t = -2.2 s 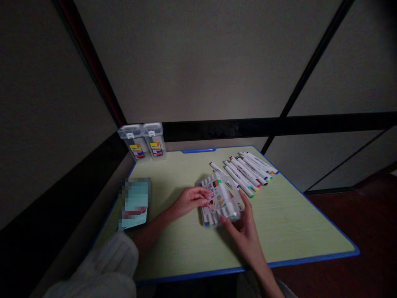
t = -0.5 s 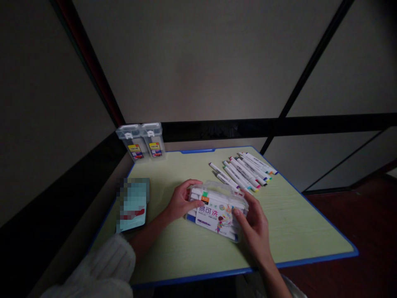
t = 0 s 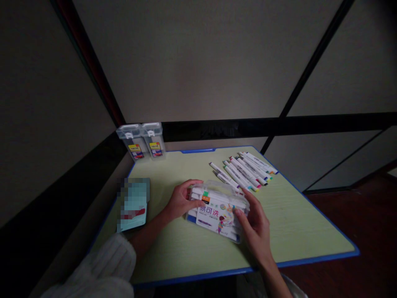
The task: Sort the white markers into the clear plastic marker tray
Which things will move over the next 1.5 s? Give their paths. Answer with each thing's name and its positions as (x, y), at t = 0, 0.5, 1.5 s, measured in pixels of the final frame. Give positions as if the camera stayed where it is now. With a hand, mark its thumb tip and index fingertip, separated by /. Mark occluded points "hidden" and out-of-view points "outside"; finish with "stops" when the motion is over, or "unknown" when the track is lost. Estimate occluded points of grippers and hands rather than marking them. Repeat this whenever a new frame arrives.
right hand: (237, 209)/(243, 190) (238, 209)/(243, 191) (233, 218)/(241, 205)

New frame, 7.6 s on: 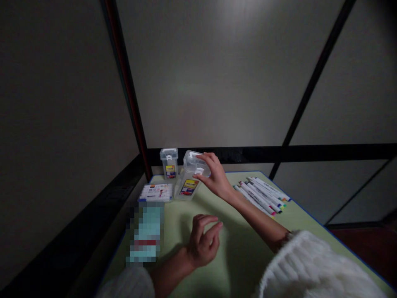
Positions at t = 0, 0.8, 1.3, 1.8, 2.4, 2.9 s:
tall clear lidded box with yellow label: (190, 177) (220, 197) (219, 200) (221, 199) (219, 199) (214, 194)
left hand: (213, 232)/(222, 225) (215, 214)/(201, 196) (215, 213)/(203, 201) (216, 212)/(204, 201) (210, 208)/(203, 199) (197, 199)/(191, 196)
right hand: (196, 173)/(195, 157) (236, 186)/(236, 179) (238, 191)/(237, 183) (239, 190)/(238, 186) (244, 185)/(240, 173) (247, 186)/(239, 176)

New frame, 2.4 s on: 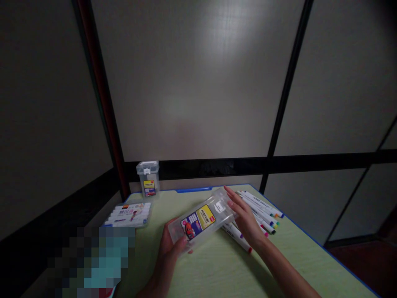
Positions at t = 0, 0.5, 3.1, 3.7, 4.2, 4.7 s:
tall clear lidded box with yellow label: (200, 221) (195, 215) (178, 219) (183, 213) stops
left hand: (187, 235)/(181, 222) (173, 222)/(167, 218) (173, 217)/(180, 218) (176, 218)/(179, 217) (178, 223)/(172, 213) (182, 244)/(187, 242)
right hand: (228, 201)/(225, 187) (231, 203)/(224, 191) (196, 277)/(191, 237) (190, 260)/(190, 229) (192, 261)/(192, 225) (216, 238)/(211, 239)

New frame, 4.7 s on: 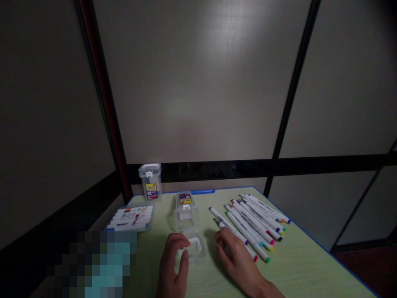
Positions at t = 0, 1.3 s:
pair of white markers: (233, 232) (221, 224)
left hand: (185, 251)/(189, 250) (217, 271)/(213, 269)
right hand: (219, 245)/(215, 245) (226, 226)/(228, 238)

